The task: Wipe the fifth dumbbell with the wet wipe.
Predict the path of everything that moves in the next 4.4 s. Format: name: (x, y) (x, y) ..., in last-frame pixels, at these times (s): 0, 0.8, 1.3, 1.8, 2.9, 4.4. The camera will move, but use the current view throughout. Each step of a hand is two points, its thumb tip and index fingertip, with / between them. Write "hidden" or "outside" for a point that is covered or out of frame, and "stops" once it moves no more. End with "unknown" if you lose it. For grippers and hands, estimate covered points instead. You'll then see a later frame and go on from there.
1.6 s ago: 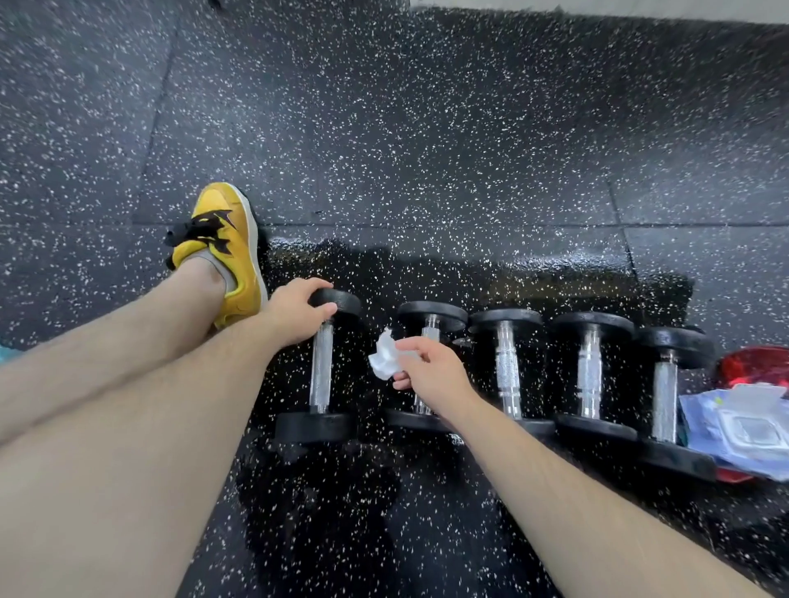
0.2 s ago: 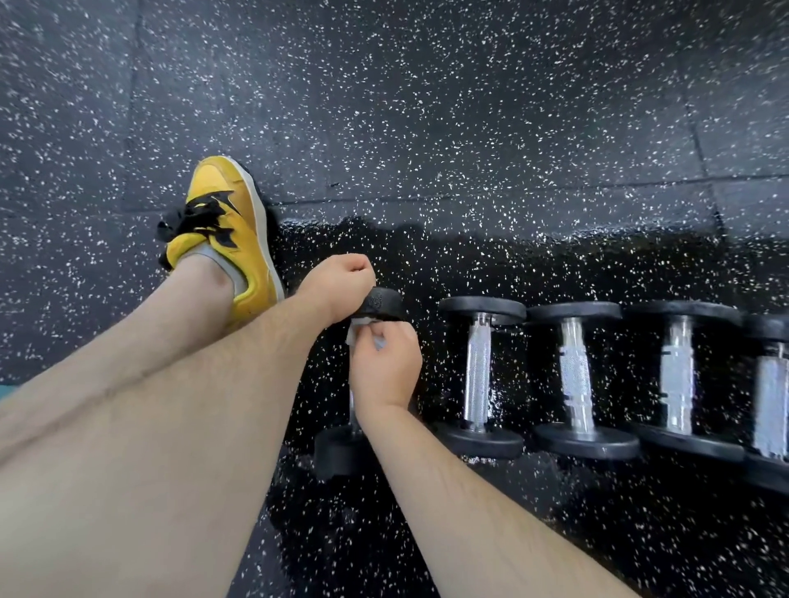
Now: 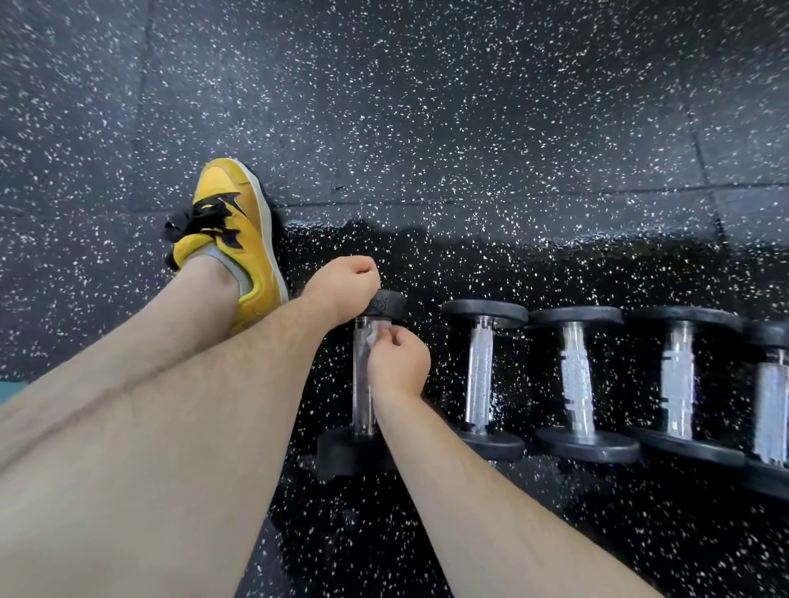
white wet wipe: (376, 332) (380, 333) (351, 344) (382, 336) (377, 358) (372, 359)
left hand: (365, 280)/(370, 289) (369, 276)/(378, 286) stops
right hand: (383, 324)/(367, 338) (392, 328)/(378, 343) (374, 382)/(361, 356) (394, 337)/(389, 327) (387, 363)/(381, 369) (386, 358)/(374, 355)

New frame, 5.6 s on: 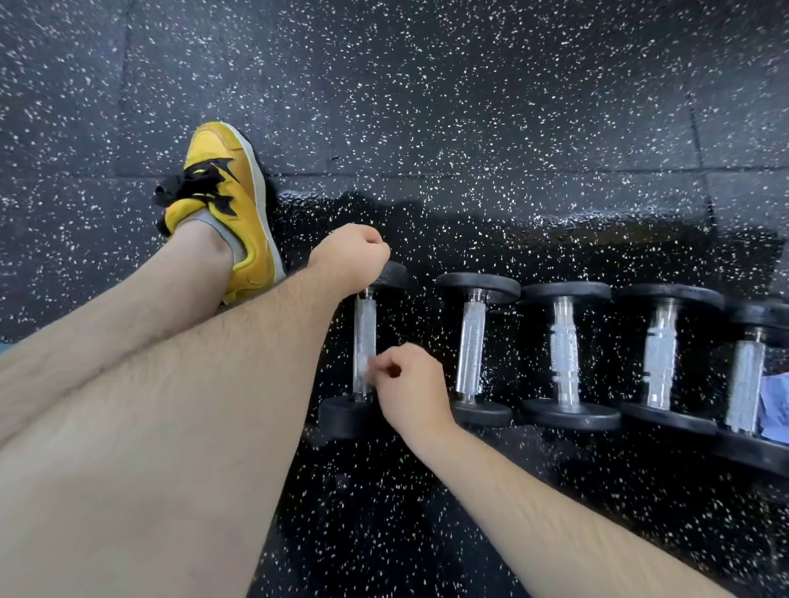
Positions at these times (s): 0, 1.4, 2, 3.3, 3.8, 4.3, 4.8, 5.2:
white wet wipe: (367, 376) (354, 348) (372, 360) (354, 347) (340, 374) (369, 376) (345, 384) (345, 396)
right hand: (376, 368)/(366, 377) (372, 343)/(365, 352) (380, 351)/(377, 355) (369, 348)/(361, 349) (360, 367)/(346, 361) (381, 379)/(376, 382) (365, 380)/(352, 388) (369, 392)/(350, 402)

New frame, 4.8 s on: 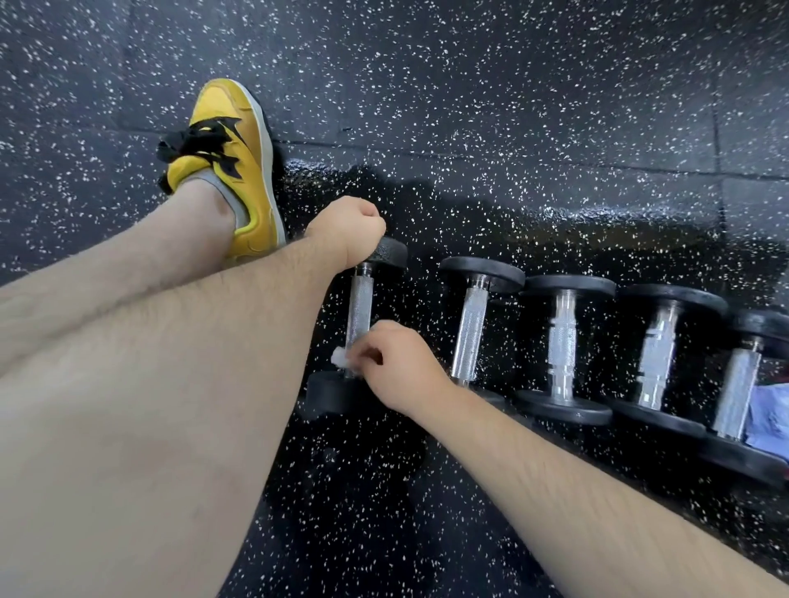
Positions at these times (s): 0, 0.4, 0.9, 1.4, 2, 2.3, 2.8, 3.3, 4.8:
white wet wipe: (341, 359) (340, 371) (361, 374) (340, 357) (365, 323) (367, 320) (370, 315) (373, 310) (369, 285)
left hand: (371, 226)/(380, 237) (372, 226)/(379, 236) (375, 229)/(382, 237) (375, 229)/(381, 237) (414, 222)/(382, 232) (414, 208)/(386, 248) (400, 224)/(382, 253) (368, 230)/(357, 255) (374, 226)/(366, 247)
right hand: (362, 357)/(348, 364) (364, 370)/(345, 378) (374, 366)/(357, 372) (350, 347)/(342, 347) (352, 329)/(368, 331) (360, 330)/(379, 333) (355, 330)/(372, 326) (374, 307)/(382, 284) (385, 292)/(372, 289)

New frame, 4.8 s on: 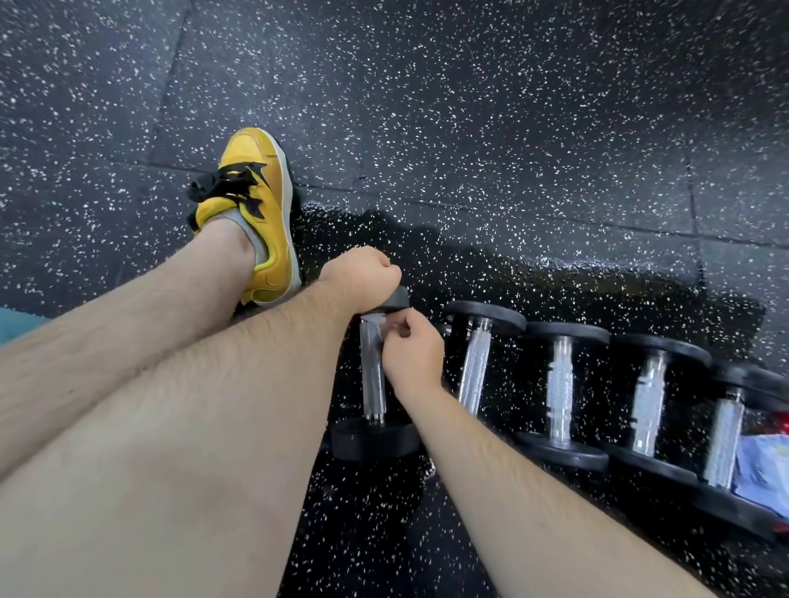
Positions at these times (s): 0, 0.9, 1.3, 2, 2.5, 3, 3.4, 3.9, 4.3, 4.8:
white wet wipe: (378, 323) (375, 326) (374, 328) (376, 342) (374, 356) (370, 349) (366, 343) (385, 348) (391, 372) (382, 370)
left hand: (385, 268)/(378, 286) (390, 268)/(381, 288) (392, 269)/(382, 288) (395, 269)/(382, 288) (396, 266)/(382, 286) (396, 264)/(380, 284) (398, 261)/(380, 285) (402, 259)/(380, 286) stops
right hand: (394, 330)/(382, 327) (379, 367)/(369, 374) (388, 330)/(377, 322) (383, 341)/(374, 335) (383, 358)/(367, 362) (370, 368)/(351, 375) (384, 381)/(369, 383) (396, 352)/(386, 334) (391, 372)/(383, 367) (383, 369)/(376, 370)

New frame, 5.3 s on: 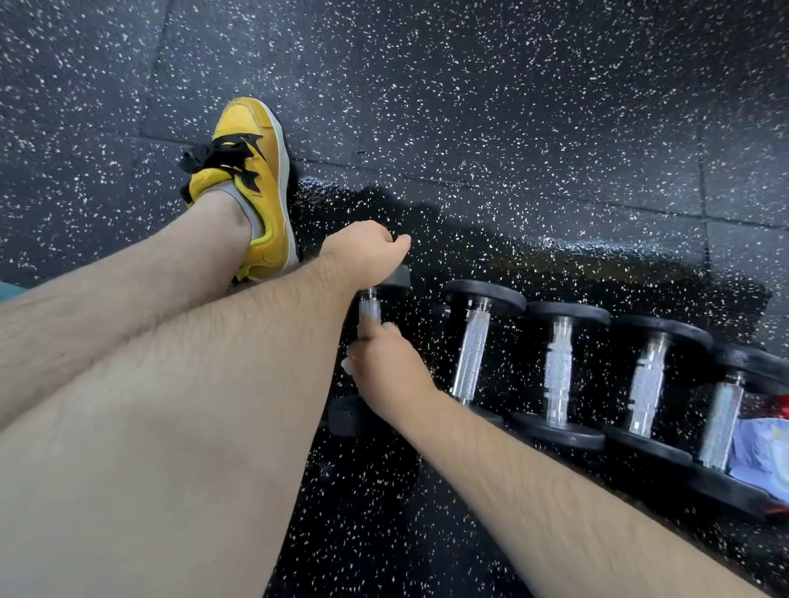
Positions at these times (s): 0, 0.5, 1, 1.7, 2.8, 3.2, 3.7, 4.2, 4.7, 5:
white wet wipe: (346, 365) (362, 362) (379, 358) (385, 383) (356, 397) (354, 394) (387, 385) (384, 391) (380, 398) (348, 398)
left hand: (403, 235)/(379, 264) (403, 235)/(382, 265) (403, 235)/(381, 261) (406, 234)/(383, 263) (405, 235)/(385, 264) (405, 235)/(383, 262) (405, 235)/(384, 262) (404, 233)/(388, 263) (436, 263)/(404, 280) (429, 262)/(404, 279)
right hand: (351, 361)/(364, 371) (354, 356)/(344, 344) (383, 357)/(368, 367) (391, 383)/(382, 376) (375, 388)/(357, 397) (368, 392)/(360, 389) (401, 376)/(389, 377) (348, 375)/(370, 372) (391, 393)/(381, 393) (371, 396)/(348, 408)

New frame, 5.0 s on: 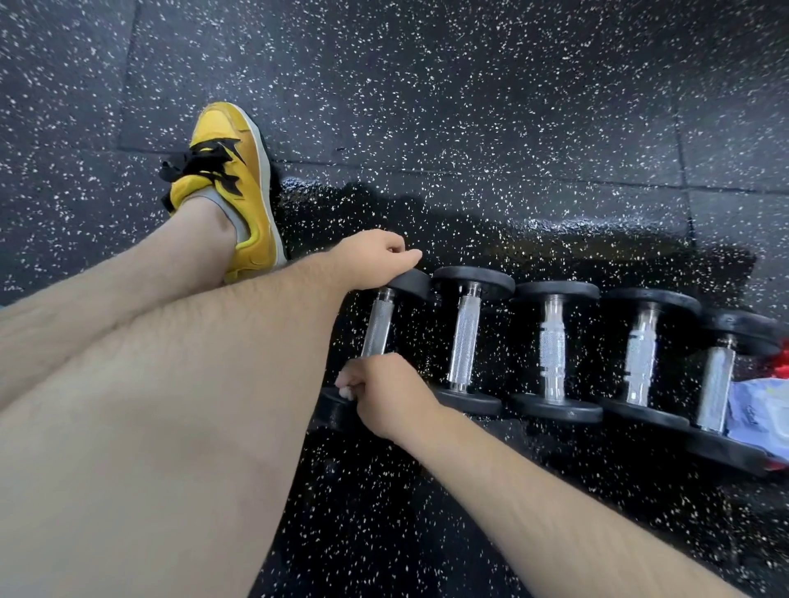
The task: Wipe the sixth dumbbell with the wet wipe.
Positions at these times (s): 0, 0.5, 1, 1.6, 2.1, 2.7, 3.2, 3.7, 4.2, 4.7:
white wet wipe: (346, 392) (416, 365) (485, 299) (515, 311) (409, 324) (387, 315) (391, 311) (390, 322) (401, 324) (393, 308)
left hand: (416, 252)/(393, 270) (380, 224)/(366, 247) (471, 289)/(472, 297) (501, 292)/(502, 295) (397, 304)/(385, 307) (385, 306)/(382, 324) (396, 298)/(389, 307) (386, 298)/(387, 320) (410, 312)/(406, 318) (402, 318)/(395, 327)
right hand: (369, 389)/(347, 403) (418, 342)/(414, 348) (518, 298)/(503, 280) (555, 287)/(554, 295) (452, 326)/(443, 321) (445, 313)/(447, 306) (450, 339)/(473, 339) (453, 342)/(480, 335) (454, 342)/(475, 341) (455, 342)/(476, 340)

